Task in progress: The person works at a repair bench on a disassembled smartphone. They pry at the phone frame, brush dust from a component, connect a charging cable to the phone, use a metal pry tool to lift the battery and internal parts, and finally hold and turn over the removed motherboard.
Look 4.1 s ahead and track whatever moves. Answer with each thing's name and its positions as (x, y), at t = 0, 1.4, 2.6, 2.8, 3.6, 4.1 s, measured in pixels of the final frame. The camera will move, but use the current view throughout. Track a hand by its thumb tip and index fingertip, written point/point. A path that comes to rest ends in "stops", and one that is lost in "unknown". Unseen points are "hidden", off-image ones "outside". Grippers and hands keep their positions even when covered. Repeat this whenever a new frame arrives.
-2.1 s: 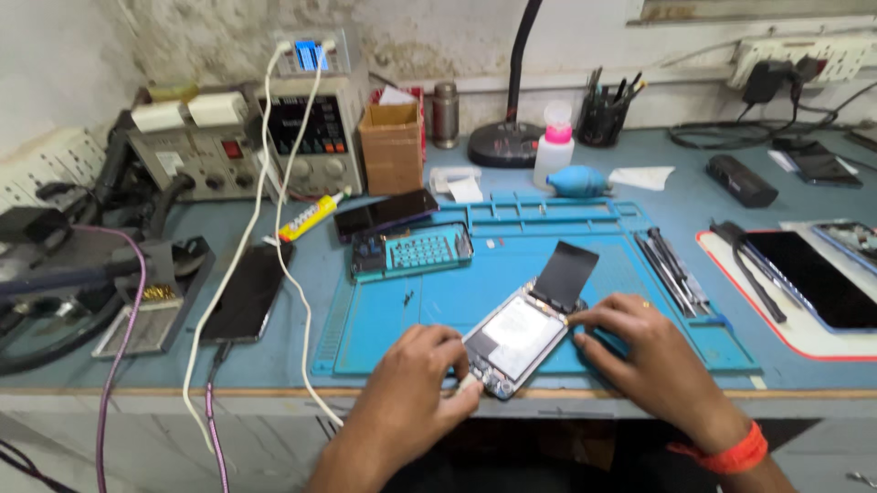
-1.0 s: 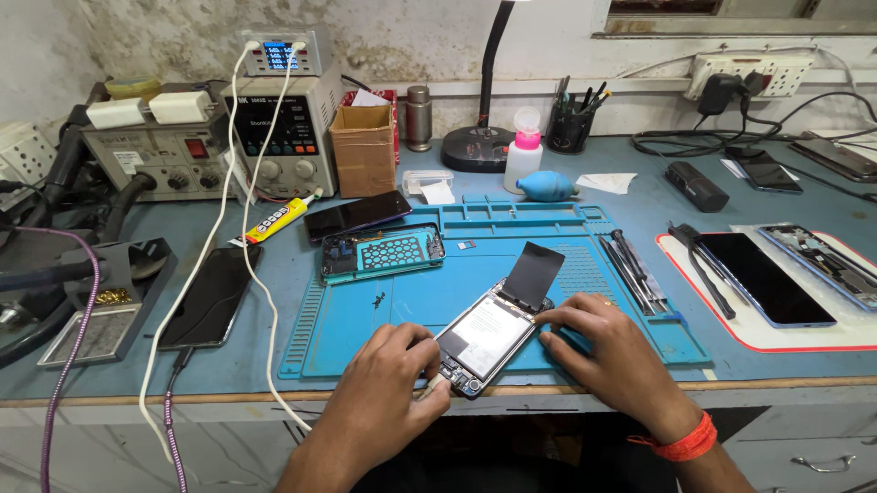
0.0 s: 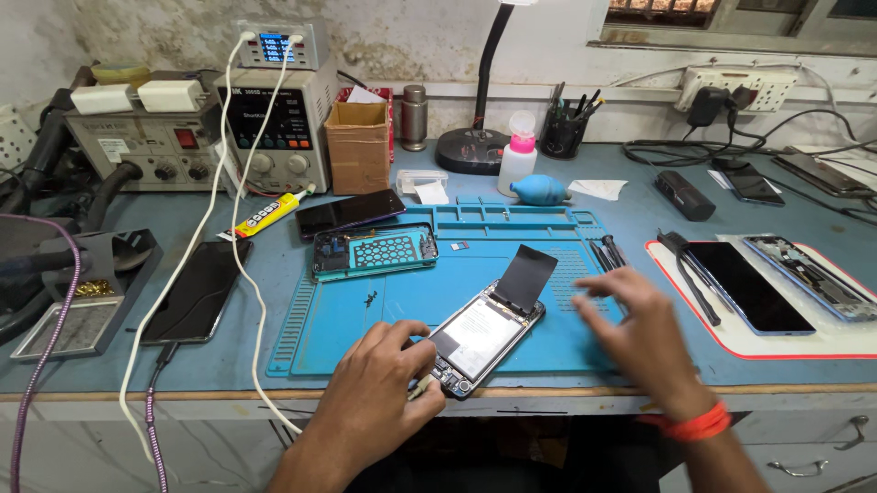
opened smartphone with exposed battery and black flap: (480, 337) (484, 336) (490, 335) (500, 340) (523, 338) (532, 349)
white charging cable: (237, 257) (240, 261) (289, 246) stops
black cleaning brush: (691, 277) (691, 277) (691, 277) (689, 273) (684, 261) (550, 127)
left hand: (434, 387)/(420, 375) (442, 381)/(428, 367) (465, 408)/(469, 368) (477, 407)/(471, 380) (503, 405)/(498, 368) (514, 422)/(508, 387)
right hand: (578, 303)/(578, 287) (604, 268)/(624, 269) (609, 269)/(619, 257) (615, 264)/(617, 256) (665, 252)/(677, 251) (555, 136)/(554, 130)

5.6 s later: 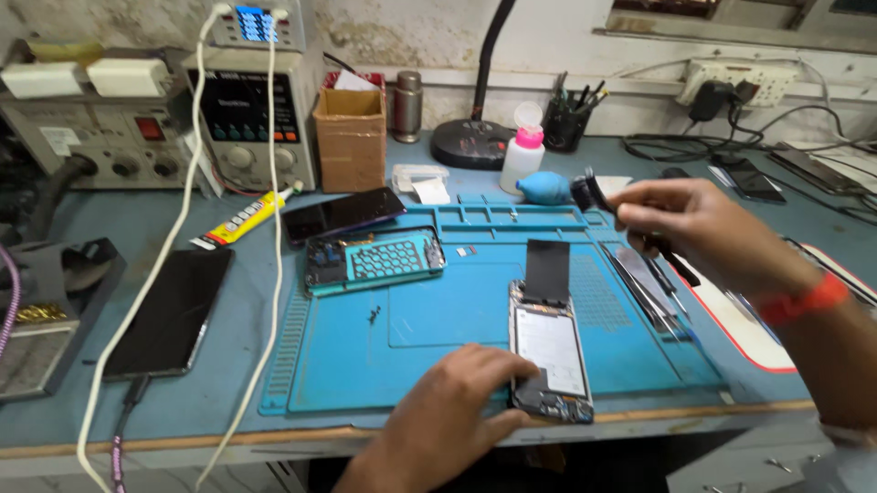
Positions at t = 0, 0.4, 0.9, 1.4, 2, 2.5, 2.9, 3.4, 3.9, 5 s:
black cleaning brush: (633, 226) (661, 440) (644, 435) (659, 435) (613, 427) (611, 426) (665, 429) (669, 423) (687, 426) (705, 416)
left hand: (523, 423)/(530, 373) (522, 413)/(537, 361) (529, 414)/(551, 347) (521, 413)/(538, 347) (525, 417)/(536, 349) (523, 417)/(537, 350) (510, 415)/(534, 350) (511, 414)/(537, 350) stops
right hand: (625, 215)/(605, 212) (656, 453)/(646, 421) (632, 442)/(629, 415) (645, 437)/(643, 412) (598, 436)/(596, 412) (588, 438)/(587, 413) (643, 429)/(646, 411) (655, 426)/(661, 406) (667, 430)/(669, 407) (690, 417)/(696, 399)

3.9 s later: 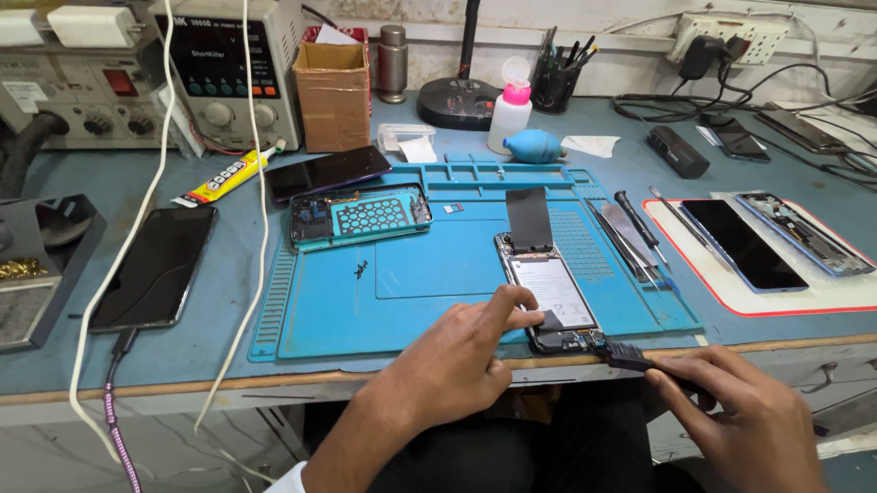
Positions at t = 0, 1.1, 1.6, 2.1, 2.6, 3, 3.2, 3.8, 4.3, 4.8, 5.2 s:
opened smartphone with exposed battery and black flap: (547, 292) (545, 291) (543, 290) (548, 294) (553, 280) (552, 283) (551, 285) (553, 301) (538, 312) (530, 322) (479, 305)
black cleaning brush: (665, 374) (681, 364) (629, 354) (585, 363) (597, 356) (598, 361) (603, 364) (598, 389) (619, 392) (631, 433) (609, 324)
left hand: (494, 365)/(521, 309) (498, 364)/(525, 309) (544, 382)/(553, 311) (539, 379)/(558, 289) (541, 381)/(546, 277) (540, 381)/(540, 307) (540, 377)/(540, 308) (530, 381)/(528, 341) (554, 364)/(494, 251) (555, 373)/(487, 224) (482, 385)/(483, 219)
right hand: (646, 379)/(649, 358) (667, 366)/(674, 350) (590, 359)/(597, 315) (570, 375)/(561, 328) (581, 356)/(567, 308) (583, 377)/(562, 317) (587, 380)/(568, 322) (587, 385)/(578, 350) (561, 341)/(583, 322) (551, 367)/(574, 344) (608, 326)/(588, 293)

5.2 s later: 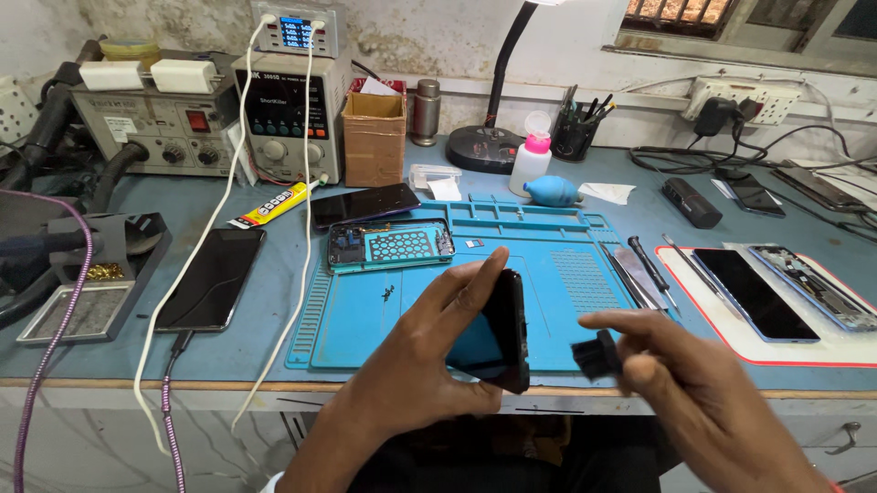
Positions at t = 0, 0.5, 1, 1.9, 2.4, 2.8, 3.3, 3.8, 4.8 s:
opened smartphone with exposed battery and black flap: (493, 330) (487, 320) (477, 303) (471, 299) (478, 302) (478, 302) (476, 301) (471, 293) (472, 294)
black cleaning brush: (617, 359) (566, 314) (539, 285) (526, 283) (541, 274) (531, 275) (517, 298) (523, 278) (510, 295)
left hand: (493, 407)/(500, 252) (491, 389)/(501, 245) (478, 370)/(492, 237) (476, 361)/(485, 228) (478, 367)/(489, 234) (478, 366)/(490, 235) (472, 365)/(486, 237) (473, 357)/(476, 227) (473, 362)/(481, 231)
right hand: (615, 360)/(598, 328) (576, 329)/(563, 296) (551, 308)/(552, 291) (533, 303)/(538, 288) (546, 288)/(546, 275) (541, 291)/(547, 276) (531, 301)/(543, 287) (530, 293)/(543, 282) (520, 297)/(539, 291)

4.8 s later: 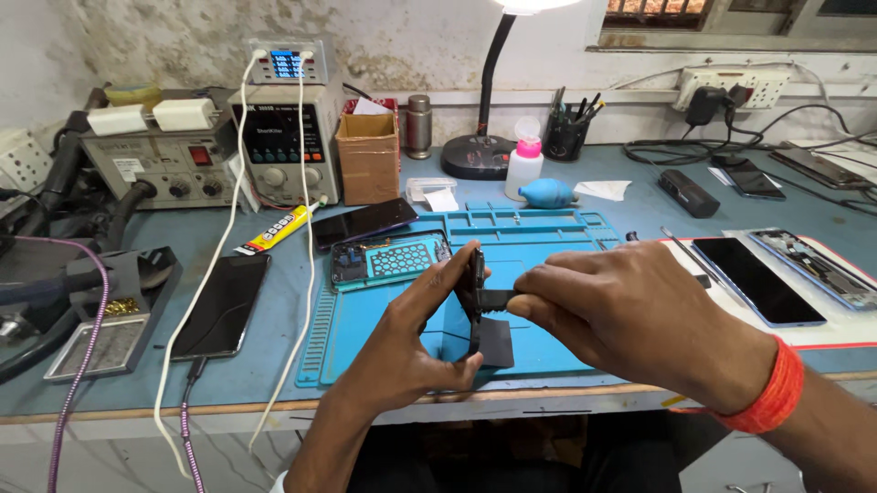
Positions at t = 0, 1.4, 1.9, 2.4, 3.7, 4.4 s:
left hand: (478, 367)/(475, 239) (480, 372)/(479, 241) (479, 375)/(482, 244) (480, 375)/(482, 242) (476, 372)/(478, 244) (484, 385)/(487, 251)

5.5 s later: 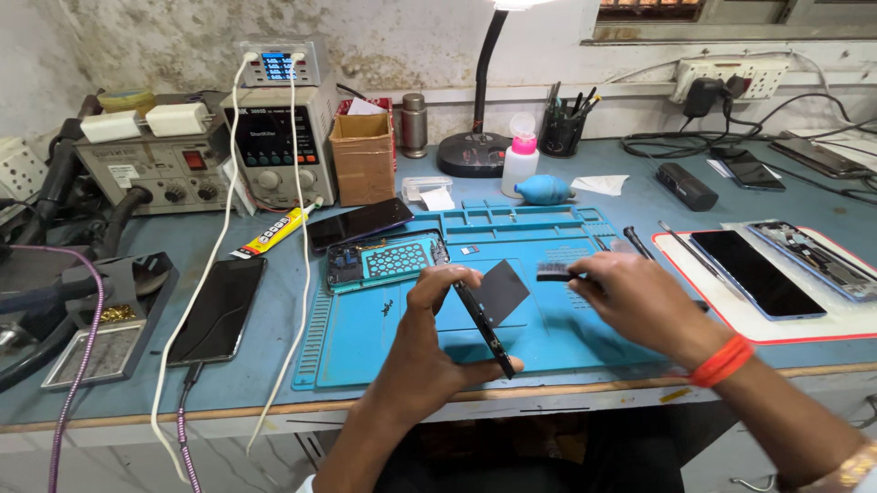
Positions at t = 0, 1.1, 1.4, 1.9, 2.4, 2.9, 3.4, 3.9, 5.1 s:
opened smartphone with exposed battery and black flap: (482, 323) (513, 324) (514, 324) (524, 318) (520, 319) (520, 319) (517, 319) stops
black cleaning brush: (603, 281) (554, 293) stops
blue rubber air blower: (543, 189) (548, 157) (618, 151) (667, 324) (636, 319) (626, 323) (626, 322) (617, 338) (607, 332)
left hand: (517, 370)/(466, 275) (503, 336)/(487, 309) (506, 336)/(471, 298) (520, 331)/(499, 299) stops
right hand: (572, 286)/(572, 274) (523, 186)/(539, 138) (594, 201)/(617, 125) (636, 359)/(655, 253) (624, 338)/(638, 268) (615, 330)/(628, 262) (616, 333)/(641, 259) (605, 335)/(615, 272) (614, 333)/(635, 260)

